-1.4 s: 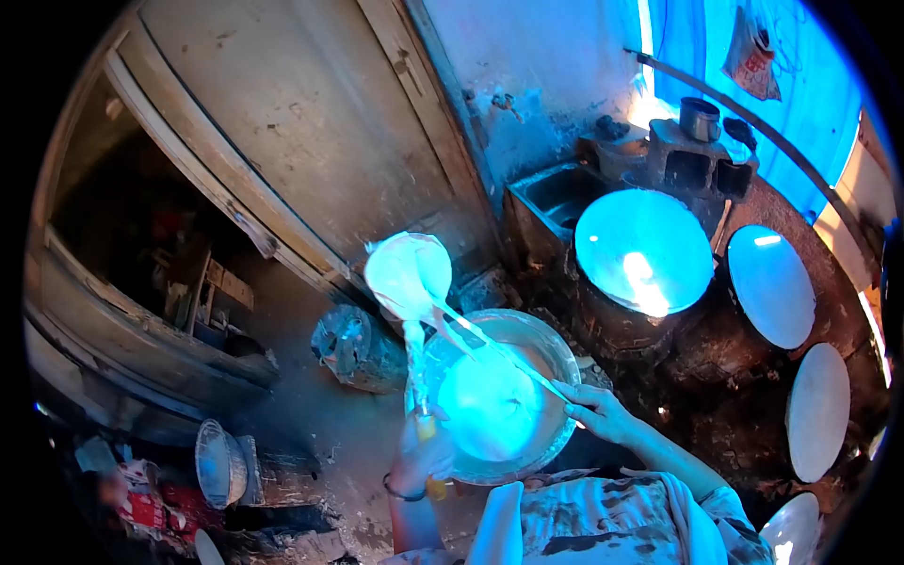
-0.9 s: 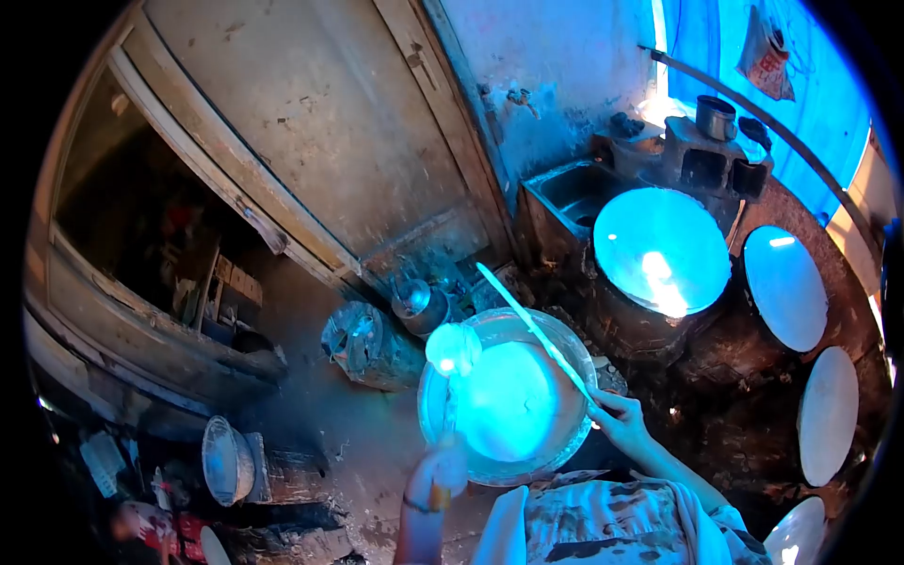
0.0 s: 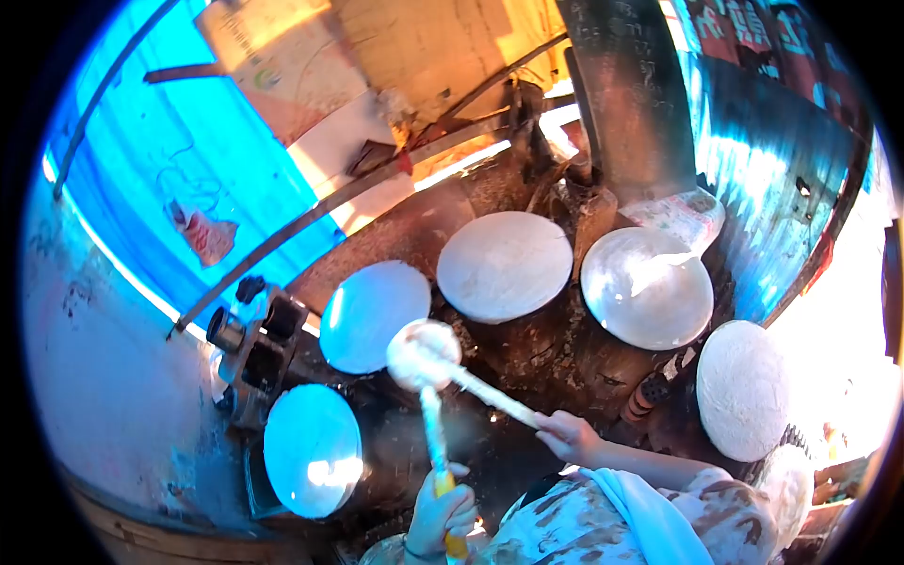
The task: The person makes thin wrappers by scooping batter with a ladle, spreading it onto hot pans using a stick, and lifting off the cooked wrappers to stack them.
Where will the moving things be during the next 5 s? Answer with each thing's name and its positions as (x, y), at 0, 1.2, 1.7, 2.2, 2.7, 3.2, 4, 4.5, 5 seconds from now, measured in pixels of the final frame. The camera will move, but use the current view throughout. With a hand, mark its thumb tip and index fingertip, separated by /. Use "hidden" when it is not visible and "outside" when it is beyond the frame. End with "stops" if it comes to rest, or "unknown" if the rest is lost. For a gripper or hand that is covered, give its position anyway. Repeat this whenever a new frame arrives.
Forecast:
metal ladle with yellow handle: (432, 417) (651, 249) (623, 238) (576, 259) (536, 249) (537, 237) (532, 228) (533, 238) (538, 249)
long flat wooden spreading stick: (497, 400) (686, 320) (664, 292) (692, 289) (664, 280) (668, 280) (680, 278) (656, 263) (639, 290)
left hand: (465, 492)/(462, 474) (635, 272)/(644, 260) (619, 269)/(614, 257) (561, 314)/(563, 304) (532, 297)/(542, 307) (550, 288)/(548, 278) (548, 289)/(540, 269) (544, 294)/(542, 276) (547, 301)/(547, 287)
right hand: (540, 439)/(536, 422) (671, 331)/(672, 329) (662, 294)/(662, 294) (689, 303)/(689, 304) (680, 299)/(678, 299) (695, 305)/(692, 304) (703, 296)/(699, 295) (683, 285)/(679, 283) (677, 306)/(670, 305)

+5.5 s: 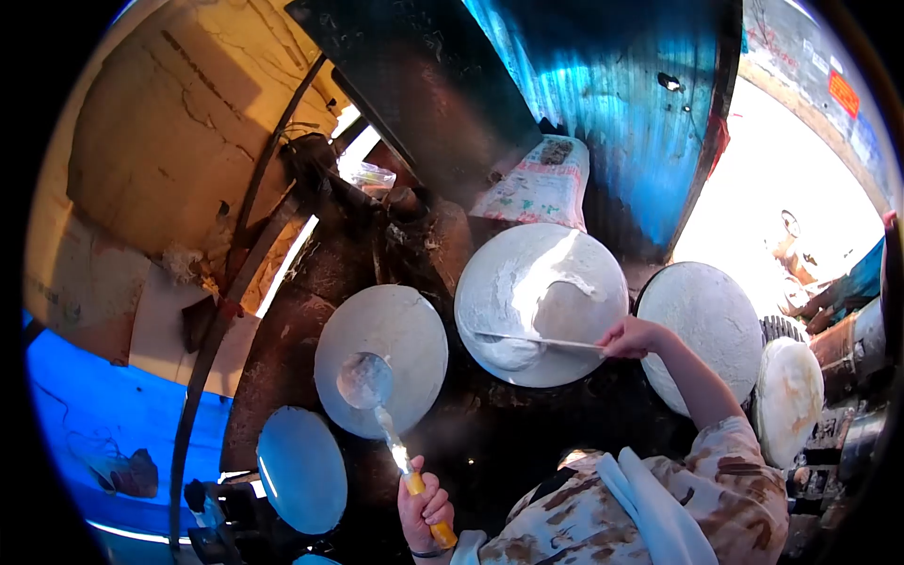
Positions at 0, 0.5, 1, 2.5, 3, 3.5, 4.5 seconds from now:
metal ladle with yellow handle: (390, 432) (378, 476) (366, 532) (464, 457) (482, 406) (542, 364) (449, 405)
long flat wooden spreading stick: (554, 342) (507, 406) (550, 402) (591, 352) (620, 333) (575, 364) (542, 343)
left hand: (414, 486)/(413, 460) (400, 505)/(402, 490) (381, 559)/(384, 545) (466, 517)/(481, 483) (480, 481)/(489, 454) (585, 394)/(577, 391) (463, 435)/(468, 424)
right hand: (606, 354)/(600, 349) (511, 426)/(512, 431) (557, 426)/(558, 435) (590, 376)/(586, 363) (619, 342)/(618, 329) (587, 394)/(585, 377) (589, 364)/(582, 350)

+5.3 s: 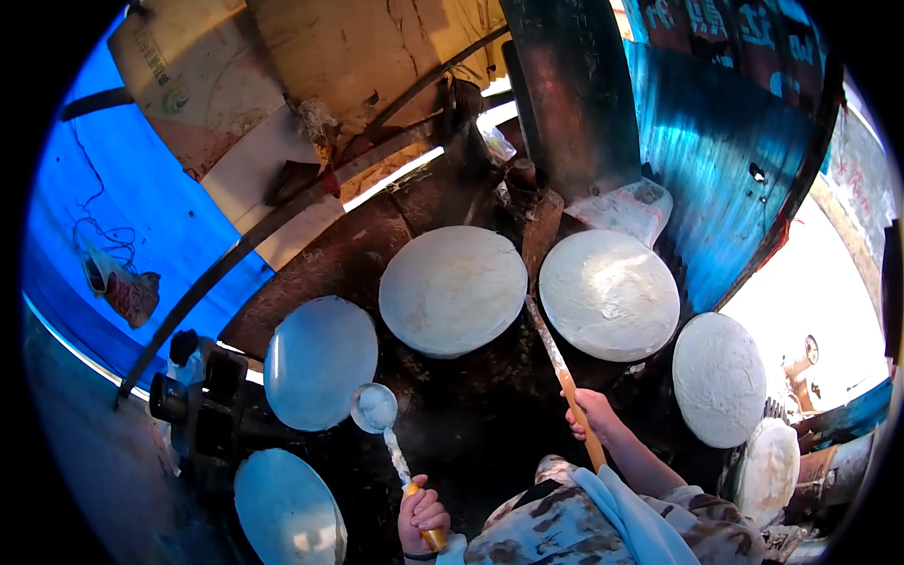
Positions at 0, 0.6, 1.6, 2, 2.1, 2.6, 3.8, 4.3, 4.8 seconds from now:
metal ladle with yellow handle: (395, 453) (384, 411) (365, 391) (345, 428) (341, 441) (410, 397) (739, 357) (698, 379) outside
long flat wooden spreading stick: (562, 373) (558, 327) (491, 211) (480, 197) (500, 168) (654, 236) (753, 451) (783, 410) (523, 489)
thin round cooked wrapper: (452, 290) (452, 290) (450, 285) (420, 269) (415, 276) (606, 366) (794, 473) (792, 466) hidden
left hand: (417, 491)/(424, 478) (404, 449)/(410, 436) (387, 424)/(392, 409) (374, 461)/(373, 449) (370, 473)/(370, 461) (418, 438)/(427, 429) (727, 381)/(740, 376) (690, 420)/(707, 407) outside
right hand: (577, 395)/(564, 398) (560, 323)/(549, 329) (503, 261)/(508, 266) (473, 256)/(475, 261) (475, 259)/(475, 265) (650, 326)/(651, 335) (750, 480)/(749, 482) (757, 452)/(758, 444) (591, 507)/(573, 500)

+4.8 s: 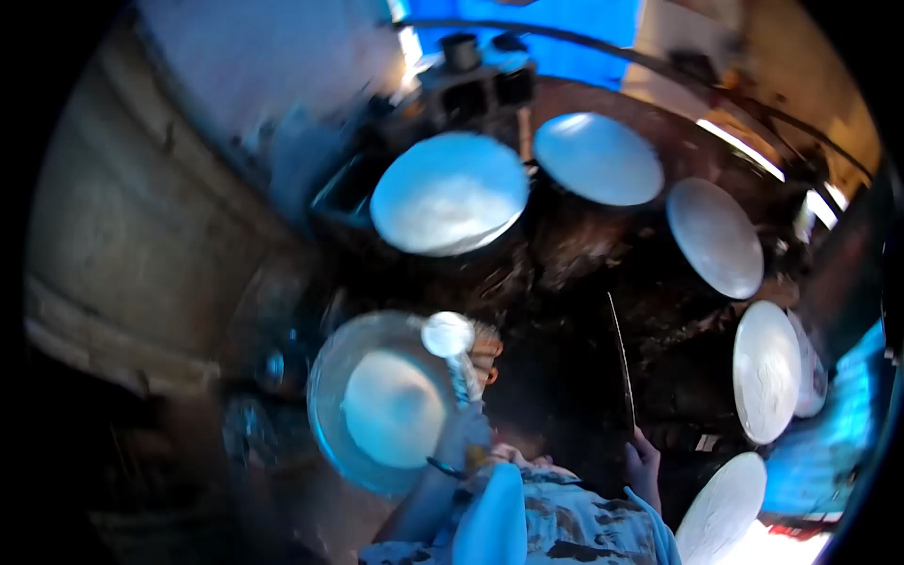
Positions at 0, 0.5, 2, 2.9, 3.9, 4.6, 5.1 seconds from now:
metal ladle with yellow handle: (460, 379) (424, 415) (305, 423) (353, 401) (576, 246) (749, 253) (744, 228)
long flat wooden spreading stick: (626, 379) (505, 382) (355, 370) (398, 390) (620, 288) (740, 289) (726, 288)
left hand: (478, 403)/(477, 415) (431, 451)/(425, 447) (322, 462)/(324, 450) (362, 420)/(362, 411) (556, 303)/(572, 292) (739, 270)/(740, 255) (721, 237)/(732, 231)
right hand: (631, 445)/(632, 426) (544, 434)/(540, 419) (419, 393)/(399, 375) (448, 405)/(438, 394) (628, 347)/(633, 335) (719, 317)/(721, 317) (719, 288)/(717, 290)

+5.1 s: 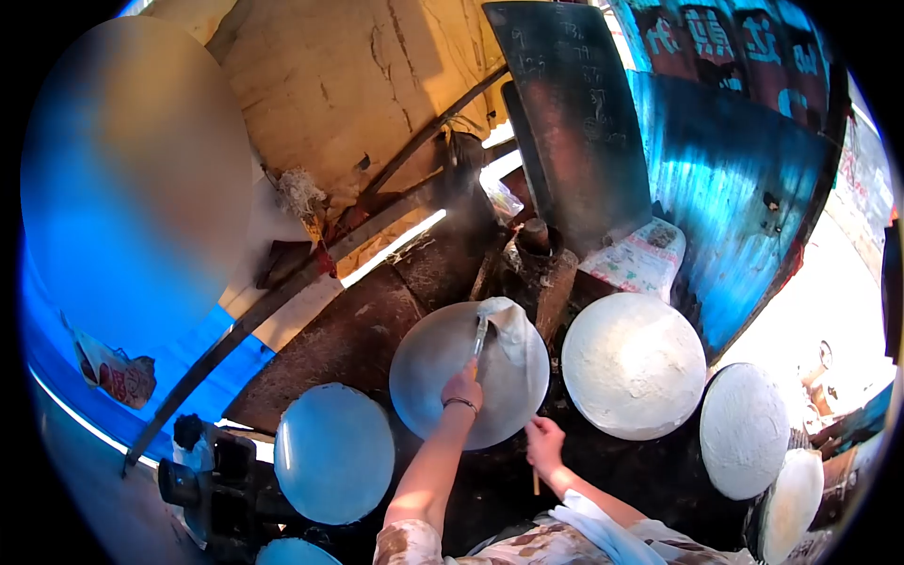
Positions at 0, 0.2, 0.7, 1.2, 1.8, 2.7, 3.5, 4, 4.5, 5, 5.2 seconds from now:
metal ladle with yellow handle: (480, 339) (465, 335) (419, 350) (409, 430) (375, 464) (342, 478) (346, 479) (372, 480) (380, 513) outside outside
long flat wooden spreading stick: (533, 410) (525, 394) (482, 388) (502, 361) (476, 380) (471, 363) (472, 381) (459, 400) (486, 414) (465, 471) (514, 459)
left hand: (475, 382)/(476, 359) (461, 377)/(461, 354) (427, 393)/(420, 375) (434, 471)/(416, 454) (417, 522)/(408, 509) (398, 529)/(378, 506) (393, 534)/(380, 507) (414, 534)/(403, 507) (419, 562)/(410, 539) outside outside
right hand: (529, 422)/(529, 421) (522, 416)/(521, 411) (486, 402)/(488, 398) (506, 374)/(508, 372) (516, 392)/(514, 391) (507, 366)/(502, 362) (501, 379)/(498, 375) (511, 390)/(505, 389) (536, 419)/(530, 417) (471, 489)/(474, 494) (518, 477)/(526, 485)

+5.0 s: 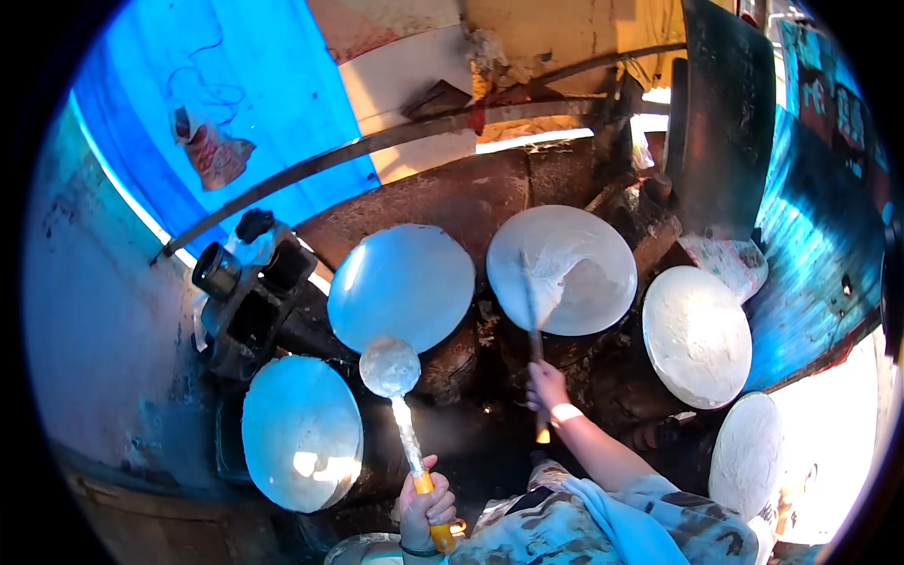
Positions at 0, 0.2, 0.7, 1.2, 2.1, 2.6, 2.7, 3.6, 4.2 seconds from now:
metal ladle with yellow handle: (405, 428) (385, 457) (408, 448) (432, 408) (502, 366) (507, 362) (509, 363) (563, 311) (522, 307)
long flat wooden spreading stick: (535, 343) (586, 350) (596, 331) (618, 312) (593, 319) (628, 325) (601, 330) (568, 321) (562, 322)
left hand: (435, 493)/(432, 460) (417, 516)/(413, 483) (439, 511)/(435, 478) (446, 469)/(450, 440) (501, 419)/(508, 405) (506, 422)/(513, 403) (511, 425)/(514, 401) (601, 346)/(597, 345) (530, 341)/(524, 355)
right hand: (532, 365)/(532, 371) (580, 370)/(583, 382) (599, 358)/(601, 372) (624, 346)/(619, 353) (593, 336)/(591, 329) (624, 342)/(622, 334) (601, 346)/(600, 338) (583, 356)/(575, 352) (575, 350)/(573, 342)

